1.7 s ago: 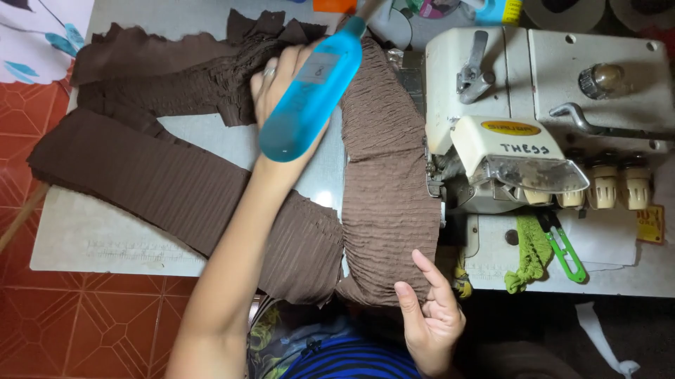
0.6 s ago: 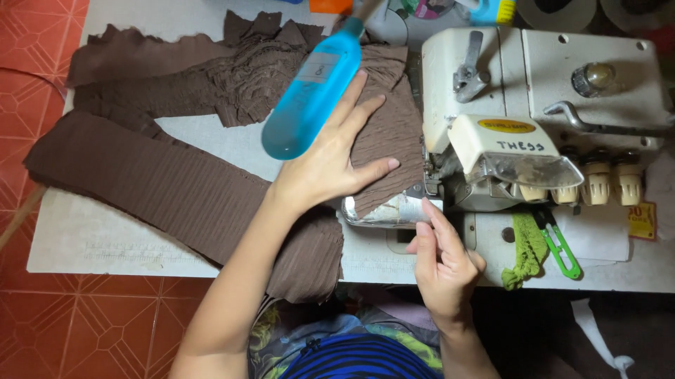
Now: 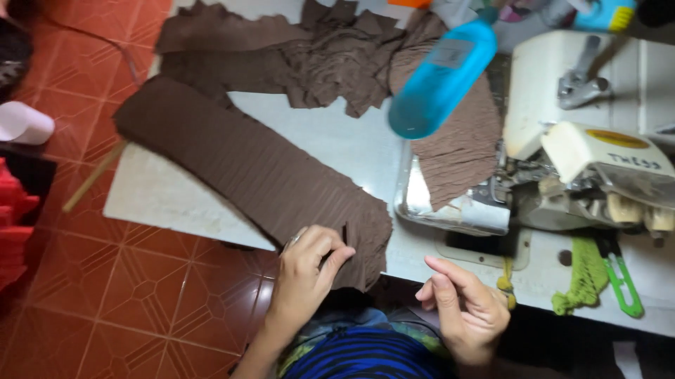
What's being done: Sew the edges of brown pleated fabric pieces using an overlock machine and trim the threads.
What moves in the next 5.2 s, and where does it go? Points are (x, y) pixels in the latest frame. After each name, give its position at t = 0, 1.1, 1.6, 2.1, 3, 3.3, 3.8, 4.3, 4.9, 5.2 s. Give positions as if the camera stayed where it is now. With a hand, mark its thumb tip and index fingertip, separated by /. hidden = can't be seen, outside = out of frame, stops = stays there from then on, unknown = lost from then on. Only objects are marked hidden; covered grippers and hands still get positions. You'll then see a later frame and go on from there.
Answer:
brown pleated fabric strip: (258, 174) (477, 335) (490, 241) (463, 253) (467, 231) (459, 211) (470, 172) (465, 194) (443, 158) (472, 125)
left hand: (351, 248)/(340, 255) outside/(456, 307) (475, 291)/(495, 262) (471, 265)/(484, 218) (492, 191)/(494, 124) (491, 139)/(482, 74) (482, 261)/(501, 248) (478, 239)/(489, 172) (452, 146)/(451, 79) (372, 187)/(348, 176)
right hand: (438, 273)/(429, 259) (510, 301)/(492, 303) (482, 240)/(480, 235) (418, 299)/(438, 268) (436, 287)/(462, 266) (440, 283)/(464, 264) (457, 282)/(483, 260) (464, 271)/(483, 249) (464, 232)/(474, 202) (465, 261)/(468, 230)

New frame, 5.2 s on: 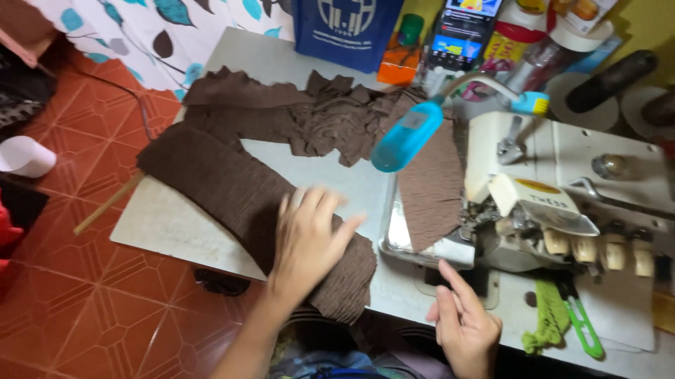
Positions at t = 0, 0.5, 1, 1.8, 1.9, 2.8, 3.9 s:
brown pleated fabric strip: (243, 200) (292, 212) (292, 211) (432, 278) (433, 278) (439, 261) (448, 228)
left hand: (362, 219)/(342, 208) (204, 131)/(191, 126) (212, 122)/(201, 127) (473, 230)/(456, 225) (476, 224)/(458, 218) (471, 213)/(475, 165) (461, 279)/(470, 228)
right hand: (442, 291)/(444, 263) (403, 307)/(395, 296) (409, 308)/(404, 295) (432, 311)/(422, 294) (434, 309)/(426, 290) (426, 314)/(446, 293) (448, 297)/(470, 272)

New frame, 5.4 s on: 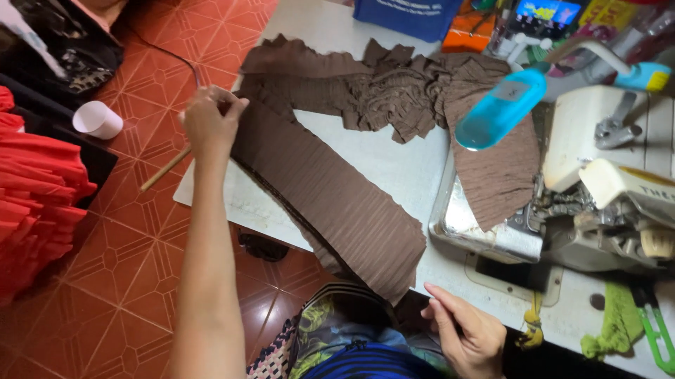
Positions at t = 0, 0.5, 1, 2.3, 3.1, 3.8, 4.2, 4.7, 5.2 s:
brown pleated fabric strip: (322, 195) (318, 176) (352, 208) (346, 218) (457, 305) (481, 276) (500, 266) (498, 246) (493, 234)
left hand: (246, 101)/(235, 105) (404, 266)/(388, 267) (458, 309)/(467, 315) (416, 329)/(415, 274) (583, 377)/(569, 358) (516, 216)/(484, 209) (529, 203)/(500, 196) (521, 254)/(537, 193) (531, 178)/(534, 121)
right hand: (436, 301)/(430, 286) (469, 302)/(465, 288) (441, 326)/(436, 326) (419, 337)/(416, 334) outside/(571, 357) (446, 328)/(444, 299) (477, 320)/(463, 285) (453, 311)/(449, 294) (455, 319)/(516, 305)

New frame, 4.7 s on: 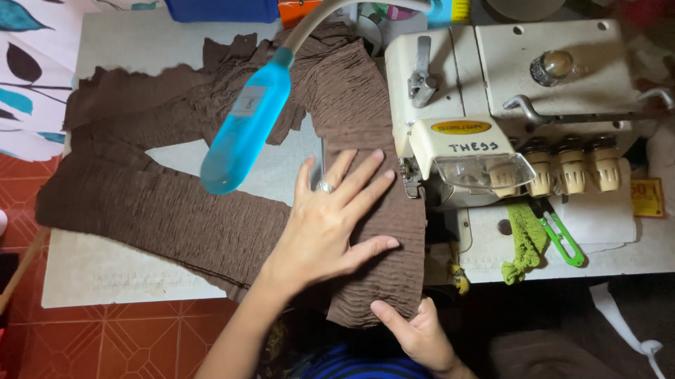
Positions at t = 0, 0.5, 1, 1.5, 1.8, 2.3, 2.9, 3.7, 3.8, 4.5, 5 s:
brown pleated fabric strip: (385, 232) (375, 222) (379, 209) (367, 207) (355, 180) (358, 155) stops
brown pleated fabric strip: (163, 216) (163, 216) (163, 216) (163, 216) (163, 216) (163, 216) (219, 216) (207, 215) (209, 225) (385, 244) (384, 242)
left hand: (397, 241)/(390, 173) (386, 154)/(370, 93) (343, 134)/(347, 105) (385, 238)/(378, 172) (370, 193)/(359, 129) (150, 124)/(135, 109) (72, 175)/(52, 174) (35, 168)/(28, 172) (71, 174)/(50, 177) (392, 182)/(382, 185) (393, 170)/(386, 169)
right hand: (376, 304)/(370, 287) (378, 314)/(427, 276) (398, 298)/(415, 270) (393, 261)/(402, 229) (387, 245)/(388, 212) (395, 274)/(390, 242) (354, 308)/(343, 294) (360, 310)/(348, 296) (355, 305)/(346, 292) (385, 290)/(373, 277) (384, 291)/(373, 282)

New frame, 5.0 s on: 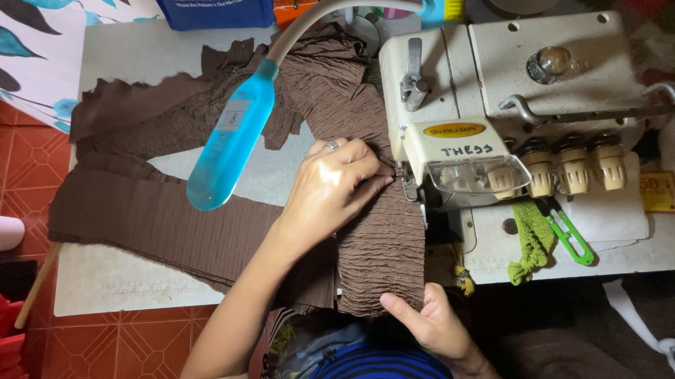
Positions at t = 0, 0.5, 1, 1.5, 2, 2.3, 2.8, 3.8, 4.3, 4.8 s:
brown pleated fabric strip: (382, 247) (387, 218) (377, 208) (366, 169) (361, 184) (356, 164) (362, 138) stops
brown pleated fabric strip: (169, 226) (169, 226) (169, 226) (169, 226) (169, 226) (169, 226) (169, 226) (257, 266) (398, 257) (398, 234)
left hand: (386, 177)/(379, 176) (395, 229)/(390, 154) (376, 142)/(360, 76) (385, 235)/(384, 202) (380, 218)/(368, 146) (371, 173)/(352, 109) (146, 137)/(132, 125) (359, 344)/(353, 337) (388, 190)/(371, 206) (386, 156)/(366, 171)
right hand: (383, 297)/(371, 288) (391, 294)/(392, 276) (387, 303)/(434, 260) (393, 287)/(412, 252) (392, 256)/(400, 225) (394, 241)/(394, 210) (394, 277)/(385, 258) (361, 352)/(355, 257) (398, 292)/(384, 274) (403, 274)/(391, 258)

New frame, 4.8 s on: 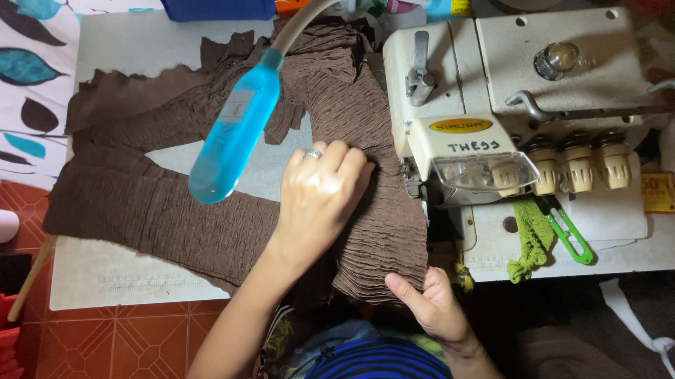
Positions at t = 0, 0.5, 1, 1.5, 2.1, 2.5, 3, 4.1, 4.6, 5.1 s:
green thread snips: (570, 234) (570, 234) (570, 234) (570, 234) (570, 234) (570, 234) (560, 239) (604, 199) stops
brown pleated fabric strip: (385, 237) (385, 210) (368, 203) (356, 177) (342, 184) (333, 184) (311, 191) stops
brown pleated fabric strip: (169, 216) (169, 216) (169, 216) (169, 216) (169, 216) (169, 216) (199, 230) (197, 228) (279, 295) (353, 227)
left hand: (371, 160)/(351, 175) (396, 224)/(389, 154) (381, 138)/(363, 73) (395, 258)/(395, 218) (385, 199)/(367, 137) (352, 155)/(319, 90) (328, 287)/(309, 295) (304, 284)/(301, 290) outside/(352, 378) (371, 364)/(391, 354)
right hand: (389, 277)/(378, 261) (390, 285)/(397, 261) (392, 291)/(417, 257) (406, 280)/(423, 251) (403, 239)/(399, 215) (400, 253)/(399, 224) (539, 236)/(550, 226) (527, 247)/(519, 245) (264, 245)/(243, 274) (338, 205)/(329, 190)

